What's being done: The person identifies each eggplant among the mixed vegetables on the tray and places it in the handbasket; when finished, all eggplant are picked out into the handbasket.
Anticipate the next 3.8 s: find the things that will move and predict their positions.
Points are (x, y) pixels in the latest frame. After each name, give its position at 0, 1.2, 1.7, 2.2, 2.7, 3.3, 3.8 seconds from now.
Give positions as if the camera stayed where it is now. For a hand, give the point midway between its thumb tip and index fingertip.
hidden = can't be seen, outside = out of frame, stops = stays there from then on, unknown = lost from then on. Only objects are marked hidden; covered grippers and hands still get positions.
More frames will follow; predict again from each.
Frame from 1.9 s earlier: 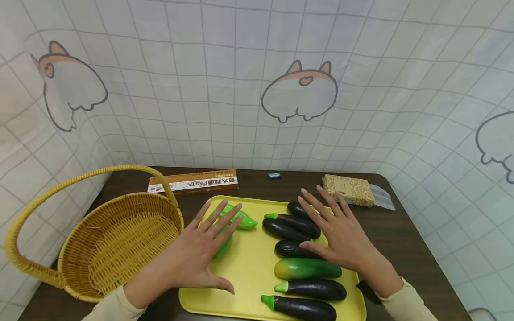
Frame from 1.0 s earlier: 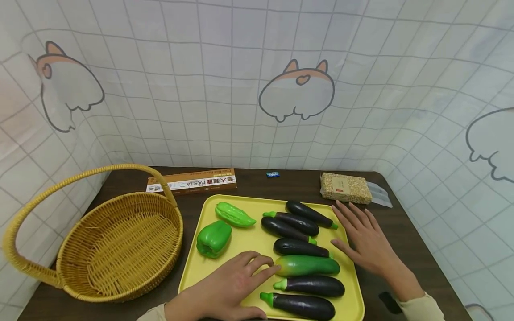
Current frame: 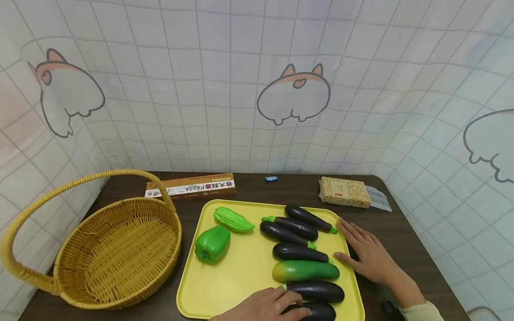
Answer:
dark purple eggplant: (304, 310) (293, 312) (285, 312) (280, 307) (257, 280) (230, 251) (206, 233)
left hand: (302, 315) (297, 309) (292, 307) (286, 301) (266, 277) (242, 249) (217, 231)

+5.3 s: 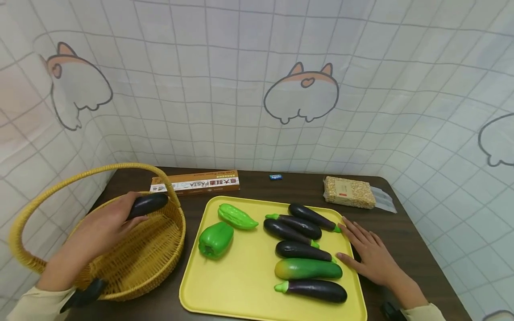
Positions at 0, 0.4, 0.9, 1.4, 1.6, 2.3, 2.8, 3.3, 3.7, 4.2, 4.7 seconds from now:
dark purple eggplant: (137, 208) (134, 209) (133, 219) (132, 220) (132, 221) (132, 222) (131, 227) stops
left hand: (151, 208) (148, 209) (145, 215) (144, 217) (144, 217) (150, 214) (158, 216) (180, 222) (216, 235) (255, 255) (273, 263)

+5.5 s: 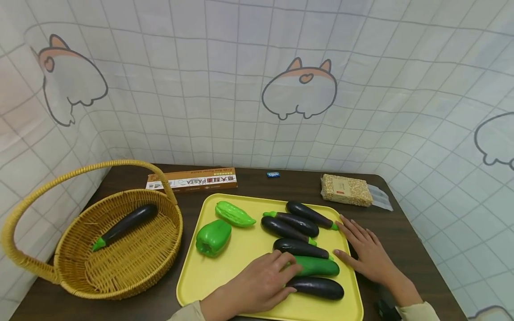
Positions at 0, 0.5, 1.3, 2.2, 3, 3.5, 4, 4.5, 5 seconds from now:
dark purple eggplant: (309, 287) (311, 287) (314, 293) (317, 305) (308, 300) (299, 284) (277, 266) (243, 244) (214, 230)
left hand: (297, 274) (306, 285) (312, 295) (319, 304) (310, 298) (303, 283) (285, 269) (256, 245) (228, 231)

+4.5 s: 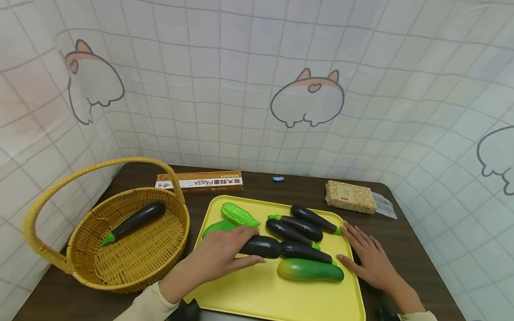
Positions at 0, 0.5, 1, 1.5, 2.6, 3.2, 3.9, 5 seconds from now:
dark purple eggplant: (247, 245) (219, 230) (191, 218) (162, 209) (143, 207) (143, 211) (142, 217) (144, 234)
left hand: (261, 245) (234, 230) (206, 220) (181, 210) (162, 205) (161, 212) (156, 218) (165, 218)

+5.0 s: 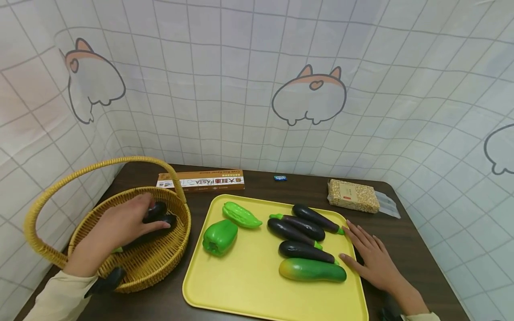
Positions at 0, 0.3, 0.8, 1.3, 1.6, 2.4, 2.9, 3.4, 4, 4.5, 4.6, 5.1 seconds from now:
dark purple eggplant: (308, 252) (308, 252) (308, 252) (308, 252) (308, 252) (308, 252) (306, 253) (303, 252) (300, 252) (296, 254) stops
left hand: (166, 217) (175, 222) (200, 223) (238, 223) (255, 228) (293, 240) (300, 244) (294, 244) (291, 248) (286, 249) (287, 248) (291, 254)

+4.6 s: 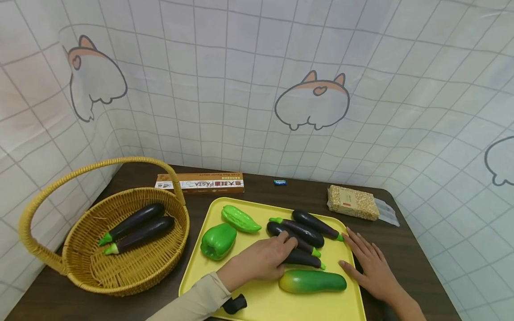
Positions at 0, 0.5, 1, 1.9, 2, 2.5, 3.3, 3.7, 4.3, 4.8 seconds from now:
dark purple eggplant: (295, 257) (295, 260) (295, 259) (277, 239) (275, 238) (254, 228) (205, 199) (172, 195) (143, 199) (141, 205)
left hand: (286, 253) (290, 259) (289, 261) (276, 242) (272, 241) (254, 231) (208, 203) (180, 200) (150, 200) (146, 205)

